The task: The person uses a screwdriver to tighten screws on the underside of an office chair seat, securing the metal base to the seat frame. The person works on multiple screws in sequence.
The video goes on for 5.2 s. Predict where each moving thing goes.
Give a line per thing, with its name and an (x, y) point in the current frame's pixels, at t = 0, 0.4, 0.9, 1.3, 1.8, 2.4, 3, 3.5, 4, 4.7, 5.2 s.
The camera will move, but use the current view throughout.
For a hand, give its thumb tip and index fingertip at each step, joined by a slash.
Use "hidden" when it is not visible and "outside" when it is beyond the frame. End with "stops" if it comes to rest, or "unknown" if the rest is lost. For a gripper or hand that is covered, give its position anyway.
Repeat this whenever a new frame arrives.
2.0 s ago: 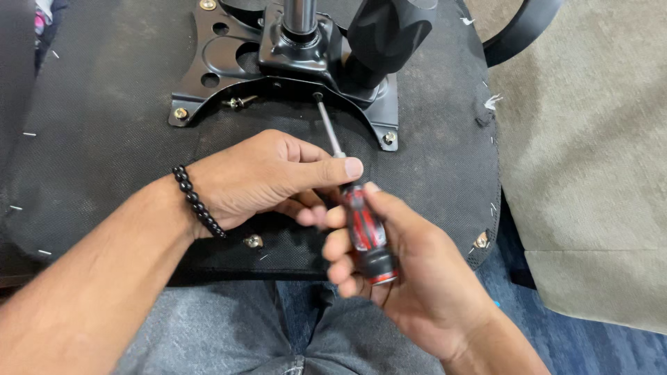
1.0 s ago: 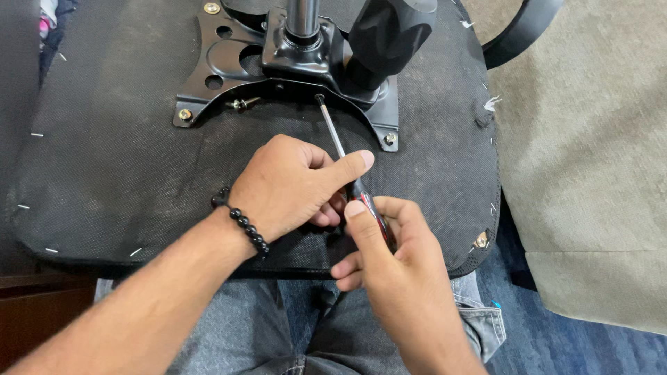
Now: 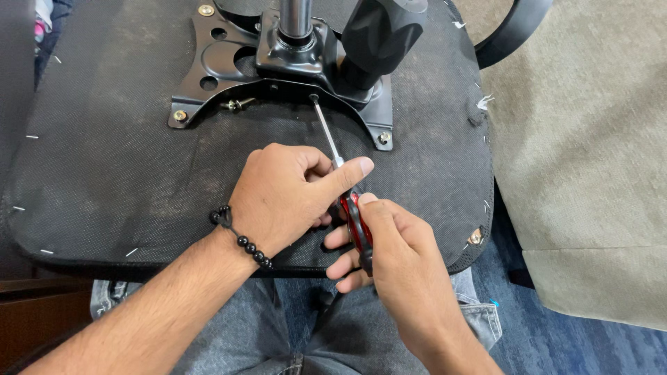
red and black screwdriver: (351, 204) (349, 203) (339, 204) (338, 205) (335, 204) (333, 204) (344, 201) (336, 204) (331, 202) (335, 204) (353, 201)
left hand: (364, 168)/(331, 203) (360, 158)/(330, 184) (353, 161)/(324, 179) (355, 171)/(316, 198) (356, 166)/(319, 197) (354, 165)/(312, 198) (356, 171)/(321, 200) (357, 168)/(315, 203) (353, 165)/(315, 203) (354, 142)/(323, 186) (357, 154)/(322, 199)
right hand: (366, 196)/(334, 223) (359, 202)/(337, 221) (333, 214)/(344, 226) (342, 209)/(330, 238) (344, 203)/(323, 232) (335, 203)/(325, 231) (335, 205)/(334, 211) (313, 209)/(318, 224) (316, 210)/(324, 242) (339, 192)/(331, 219) (360, 179)/(322, 197)

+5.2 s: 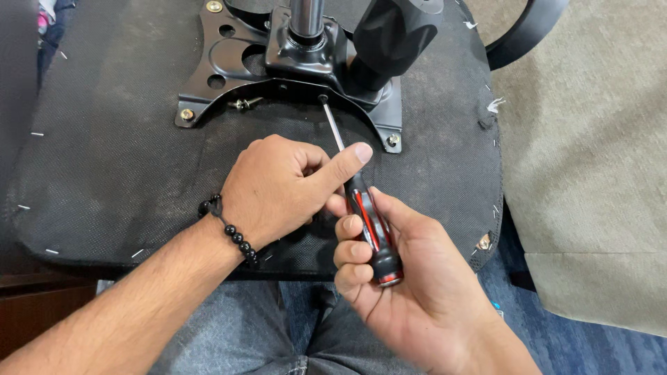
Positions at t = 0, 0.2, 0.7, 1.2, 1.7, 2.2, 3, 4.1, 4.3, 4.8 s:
red and black screwdriver: (361, 203) (357, 203) (350, 206) (347, 206) (344, 207) (336, 207) stops
left hand: (365, 155)/(328, 201) (362, 152)/(324, 201) (366, 162)/(323, 204) (365, 161)/(339, 208) (363, 168)/(330, 211) (359, 161)/(329, 210) (364, 157)/(329, 206) (365, 167)/(323, 208) (361, 165)/(318, 207) (358, 152)/(314, 203)
right hand: (368, 182)/(329, 199) (374, 189)/(349, 222) (370, 197)/(332, 218) (366, 197)/(323, 222) (361, 192)/(310, 225) (351, 197)/(309, 235) (343, 192)/(312, 228) (350, 209)/(312, 233) (323, 224)/(315, 248) (349, 190)/(321, 217)

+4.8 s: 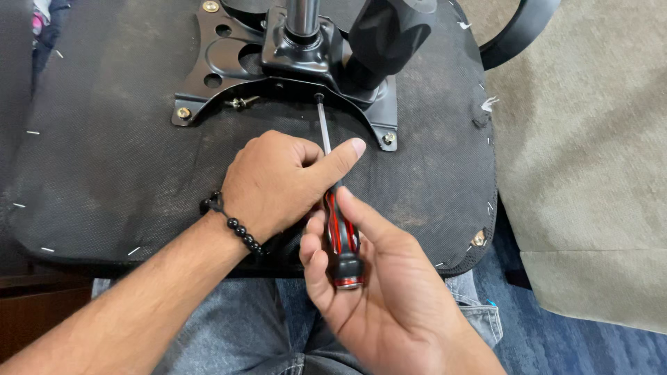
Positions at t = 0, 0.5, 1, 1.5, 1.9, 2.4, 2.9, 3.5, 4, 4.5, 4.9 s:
red and black screwdriver: (337, 204) (351, 203) (349, 203) (352, 200) (356, 203) (358, 204) (356, 203) (349, 208) (352, 204) stops
left hand: (356, 149)/(313, 200) (349, 157)/(359, 211) (355, 154)/(369, 204) (348, 162)/(367, 203) (349, 160)/(372, 199) (346, 165)/(368, 199) (350, 165)/(369, 196) (348, 161)/(370, 196) (363, 152)/(372, 203) (362, 147)/(376, 203) (362, 158)/(365, 202)
right hand: (347, 186)/(320, 213) (361, 185)/(340, 219) (353, 186)/(344, 203) (364, 193)/(349, 211) (376, 181)/(340, 213) (378, 186)/(348, 208) (372, 182)/(333, 215) (371, 200)/(338, 223) (374, 199)/(342, 229) (373, 199)/(338, 234) (349, 203)/(354, 225)

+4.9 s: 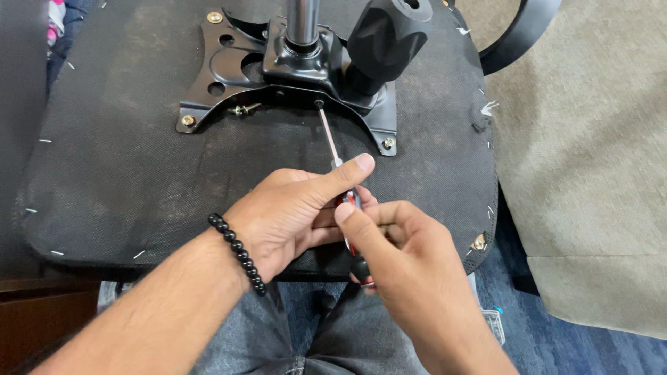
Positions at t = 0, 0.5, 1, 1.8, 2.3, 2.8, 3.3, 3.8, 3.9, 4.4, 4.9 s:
red and black screwdriver: (350, 205) (352, 205) (351, 204) (352, 206) (358, 204) (355, 204) (350, 209) (348, 208) (348, 208) (325, 208) (348, 208)
left hand: (358, 161)/(363, 204) (351, 167)/(360, 205) (351, 170)/(361, 205) (354, 167)/(363, 206) (350, 168)/(362, 205) (350, 174)/(367, 205) (355, 169)/(372, 209) (348, 169)/(367, 204) (347, 165)/(360, 197) (334, 157)/(361, 199) (342, 162)/(364, 204)
right hand: (347, 205)/(353, 227) (337, 213)/(343, 230) (344, 203)/(351, 240) (363, 200)/(337, 241) (378, 200)/(348, 241) (374, 204)/(350, 238) (362, 199)/(337, 241) (362, 200)/(334, 239) (353, 195)/(352, 226) (330, 191)/(300, 242) (366, 197)/(330, 241)

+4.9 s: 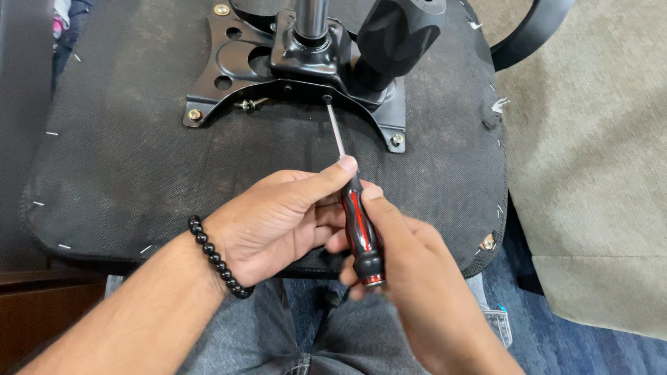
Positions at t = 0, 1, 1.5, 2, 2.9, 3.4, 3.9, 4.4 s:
left hand: (349, 156)/(371, 200) (353, 153)/(370, 200) (348, 151)/(373, 200) (356, 144)/(377, 201) (344, 150)/(364, 199) (357, 150)/(366, 202) (340, 158)/(362, 196) (344, 156)/(369, 193)
right hand: (373, 192)/(335, 237) (371, 194)/(342, 229) (376, 190)/(346, 226) (377, 188)/(340, 224) (344, 206)/(346, 249) (337, 210)/(341, 239) (356, 188)/(338, 230) (346, 209)/(357, 246)

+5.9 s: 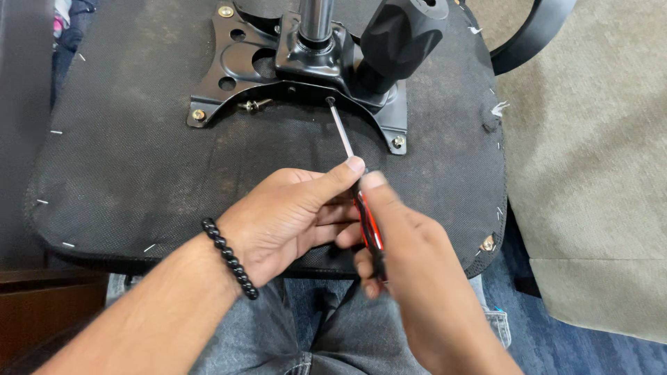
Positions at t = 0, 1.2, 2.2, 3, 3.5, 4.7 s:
red and black screwdriver: (365, 202) (336, 207) (332, 206) (343, 206) (349, 206) (340, 202)
left hand: (355, 158)/(365, 201) (355, 160)/(320, 209) (358, 154)/(333, 201) (361, 154)/(320, 211) (358, 163)/(326, 210) (315, 160)/(312, 224)
right hand: (377, 183)/(347, 232) (320, 212)/(330, 227) (337, 195)/(325, 237) (358, 187)/(303, 220) (367, 195)/(328, 220) (373, 182)/(321, 228)

